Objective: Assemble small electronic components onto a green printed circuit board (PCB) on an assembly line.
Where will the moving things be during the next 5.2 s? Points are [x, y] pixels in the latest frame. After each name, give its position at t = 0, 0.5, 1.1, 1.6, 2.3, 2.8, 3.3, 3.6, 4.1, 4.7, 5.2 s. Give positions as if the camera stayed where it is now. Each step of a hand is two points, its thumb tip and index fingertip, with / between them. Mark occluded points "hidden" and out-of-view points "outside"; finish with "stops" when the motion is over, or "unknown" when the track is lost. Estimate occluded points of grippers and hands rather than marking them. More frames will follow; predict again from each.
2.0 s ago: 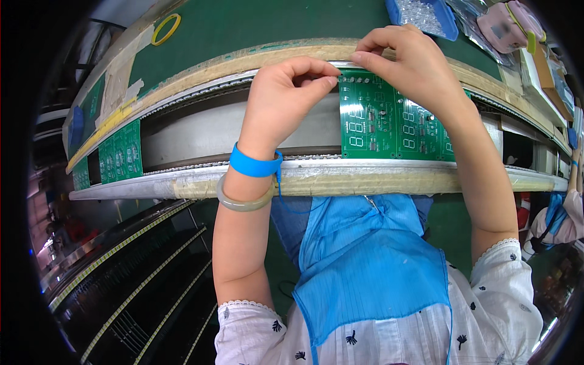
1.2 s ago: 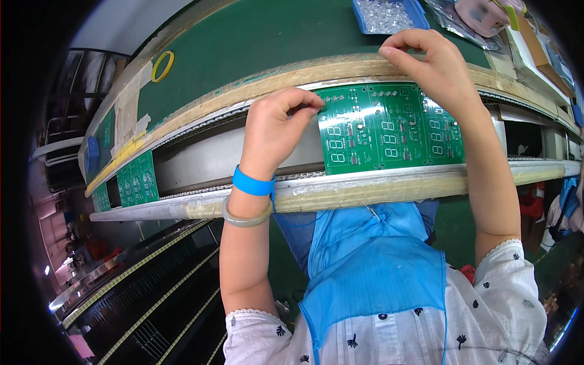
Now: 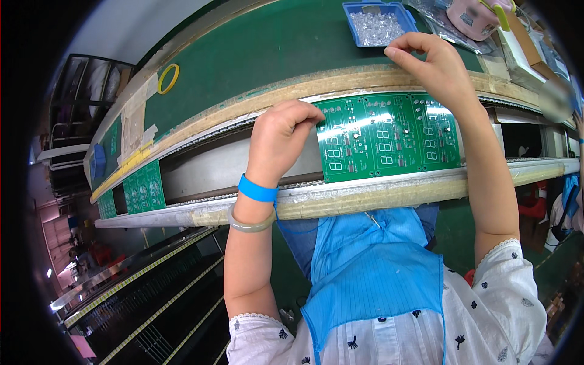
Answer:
green circuit board panel: [390, 135] [388, 139] [386, 139] [383, 142] [383, 142] [387, 141] [389, 141] [389, 141] [395, 142] [421, 131] [514, 138]
small clear LED components: hidden hidden hidden [324, 86] [331, 99] [349, 94] [350, 92] [352, 91] [356, 91] hidden hidden
left hand: [311, 121]/[318, 115] [307, 129]/[309, 124] [314, 127]/[315, 121] [312, 109]/[309, 98] [310, 112]/[309, 107] [316, 126]/[315, 122] [316, 124]/[309, 123] [316, 124]/[309, 124] [323, 127]/[313, 125] [269, 131]/[270, 147] [272, 139]/[269, 152]
right hand: [391, 53]/[395, 49] [368, 49]/[377, 43] [370, 34]/[370, 34] [331, 85]/[332, 82] [336, 99]/[335, 99] [355, 95]/[350, 94] [357, 95]/[352, 92] [358, 94]/[351, 92] [360, 94]/[354, 92] [320, 189]/[330, 169] [423, 161]/[440, 152]

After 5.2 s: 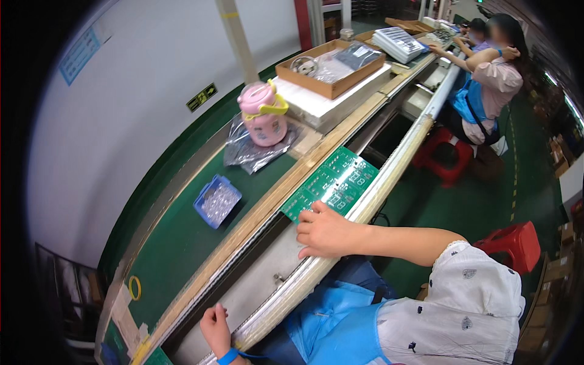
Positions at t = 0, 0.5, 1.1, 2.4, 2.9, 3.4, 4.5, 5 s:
green circuit board panel: [332, 186] [395, 115] [409, 84] hidden hidden hidden hidden hidden
green circuit board panel: [157, 358] hidden hidden [179, 352] [175, 351] stops
green circuit board panel: hidden hidden hidden hidden hidden hidden [218, 354] [236, 293]
left hand: [218, 305]/[223, 314] [217, 306]/[221, 312] [225, 313]/[226, 319] [182, 360]/outside outside unknown
right hand: [303, 257]/[309, 241] [364, 155]/[376, 150] [381, 132]/[391, 129] [343, 183]/[348, 180] [339, 182]/[346, 173] [278, 246]/[283, 238] [257, 278]/[249, 277] [259, 252]/[264, 255]

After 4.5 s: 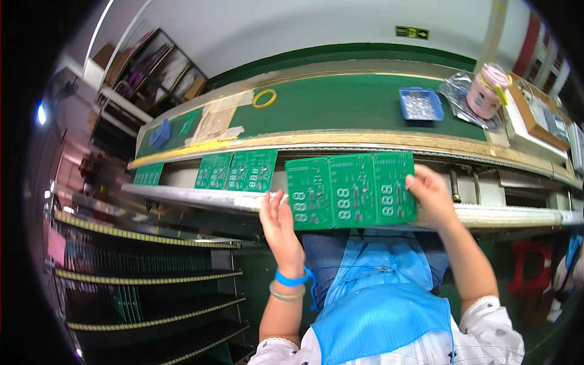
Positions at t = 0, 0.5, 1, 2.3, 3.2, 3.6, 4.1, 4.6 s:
green circuit board panel: [351, 190] [373, 173] [372, 169] [402, 174] [436, 175] [437, 173] [445, 178] [445, 178]
green circuit board panel: hidden hidden hidden hidden [138, 312] [140, 306] [188, 289] [311, 209]
left hand: [282, 204]/[268, 191] [318, 170]/[313, 158] [310, 160]/[306, 152] [340, 167]/[344, 171] [140, 284]/[150, 284] [136, 312]/[136, 306] [214, 296]/[209, 292] [228, 220]/[248, 204]
right hand: [405, 178]/[396, 172] [407, 167]/[405, 173] [388, 160]/[384, 159] [435, 162]/[446, 155] [388, 201]/[392, 185] [390, 198]/[390, 184] [311, 272]/[298, 255] [360, 197]/[350, 193]

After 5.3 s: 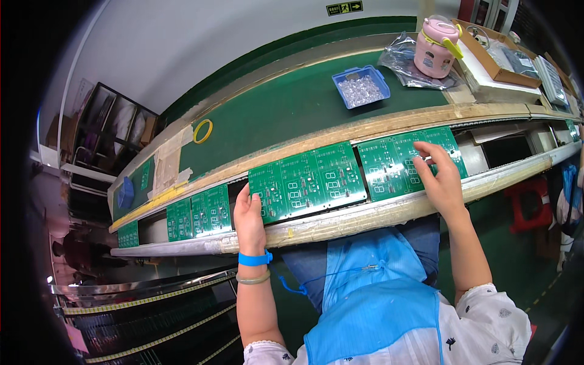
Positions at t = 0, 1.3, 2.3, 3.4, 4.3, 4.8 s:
green circuit board panel: [198, 215] [198, 215] [153, 229] stops
green circuit board panel: [411, 162] [423, 158] [434, 151] [416, 158] stops
green circuit board panel: [308, 182] [324, 179] [307, 174] stops
green circuit board panel: hidden hidden [158, 359] [199, 327] [254, 202] [235, 209]
left hand: [256, 194]/[253, 180] [283, 192]/[269, 183] [160, 243]/[163, 246] [229, 337]/[219, 331] [207, 216]/[196, 209] [210, 216]/[211, 209]
right hand: [416, 161]/[416, 144] [416, 184]/[420, 170] [426, 168]/[434, 161] [303, 301]/[280, 282] [293, 178]/[287, 174] [264, 201]/[272, 170]

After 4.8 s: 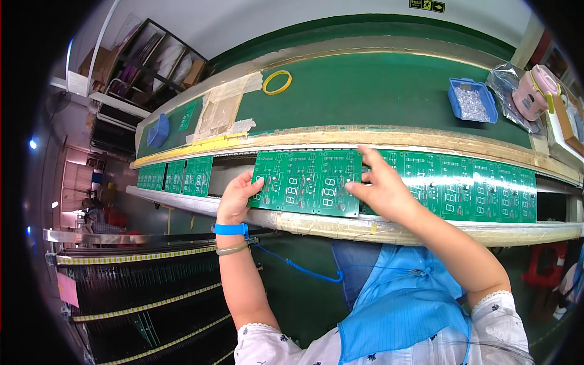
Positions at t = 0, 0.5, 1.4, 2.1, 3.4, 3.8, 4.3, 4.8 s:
green circuit board panel: [504, 192] [504, 192] [508, 191] [476, 189] [487, 191] stops
green circuit board panel: [308, 182] [308, 179] [312, 180] [281, 171] [274, 174] stops
small clear LED components: hidden hidden hidden hidden [499, 126] [500, 161] [496, 164] [492, 164]
small clear LED components: hidden hidden hidden hidden [504, 123] [508, 162] [507, 167] [499, 168]
left hand: [264, 180]/[266, 172] [262, 180]/[263, 169] [256, 171]/[248, 157] [332, 198]/[321, 188] [494, 125]/[494, 121] [497, 160]/[496, 156] [493, 165]/[491, 159] [490, 165]/[489, 162]
right hand: [347, 183]/[359, 150] [338, 197]/[347, 166] [465, 184]/[473, 164] [510, 203]/[511, 199] [508, 128]/[503, 121] [513, 162]/[507, 155] [513, 167]/[507, 161] [503, 170]/[500, 165]

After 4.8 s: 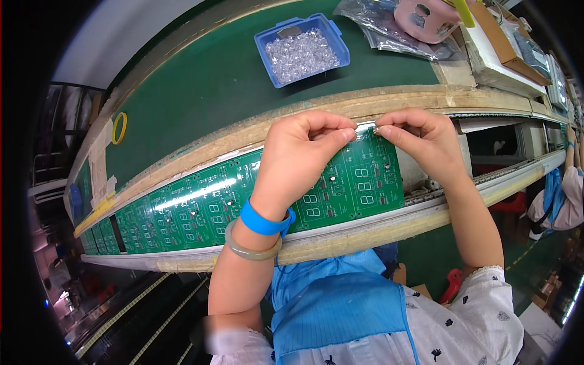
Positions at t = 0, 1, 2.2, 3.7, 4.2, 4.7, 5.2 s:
small clear LED components: [375, 130] [368, 134] [364, 135] stops
left hand: [350, 134]/[352, 127] [348, 136]/[352, 127] [352, 135]/[366, 117] [349, 138]/[356, 133] [345, 136]/[355, 127] stops
right hand: [382, 132]/[378, 124] [378, 137]/[377, 129] [373, 139]/[375, 132] stops

